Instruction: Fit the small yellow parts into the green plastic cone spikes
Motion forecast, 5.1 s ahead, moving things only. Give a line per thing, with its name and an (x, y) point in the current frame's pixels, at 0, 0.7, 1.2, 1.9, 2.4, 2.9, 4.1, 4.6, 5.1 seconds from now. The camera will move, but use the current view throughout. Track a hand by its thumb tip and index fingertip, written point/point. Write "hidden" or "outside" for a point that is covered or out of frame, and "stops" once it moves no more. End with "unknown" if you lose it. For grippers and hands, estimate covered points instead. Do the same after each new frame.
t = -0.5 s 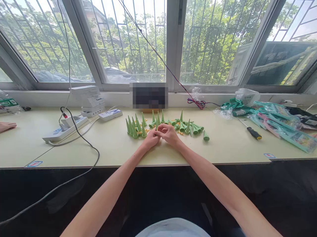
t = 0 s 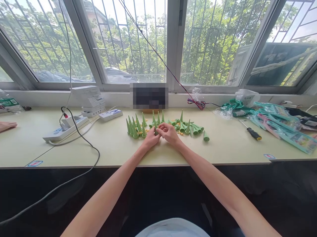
green plastic cone spike: (156, 132) (157, 131) (158, 133) (161, 134) hidden hidden (145, 122) stops
small yellow plastic part: hidden (158, 128) (160, 130) hidden hidden (164, 133) hidden hidden hidden
left hand: (162, 132)/(161, 131) (164, 132)/(162, 129) (165, 135)/(165, 130) (159, 132)/(160, 132) (160, 133)/(161, 134) (162, 135)/(163, 136) (164, 143)/(163, 143) stops
right hand: (156, 129)/(158, 129) (158, 127)/(159, 128) (159, 127)/(161, 128) (161, 128)/(164, 132) (160, 132)/(163, 134) (162, 134)/(160, 136) (146, 124)/(148, 125) (149, 127)/(150, 127) (148, 126)/(148, 127)

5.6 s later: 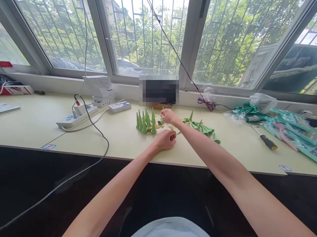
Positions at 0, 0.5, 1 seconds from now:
right hand: (161, 115)/(161, 118) (161, 122)/(160, 122) (163, 123)/(161, 122)

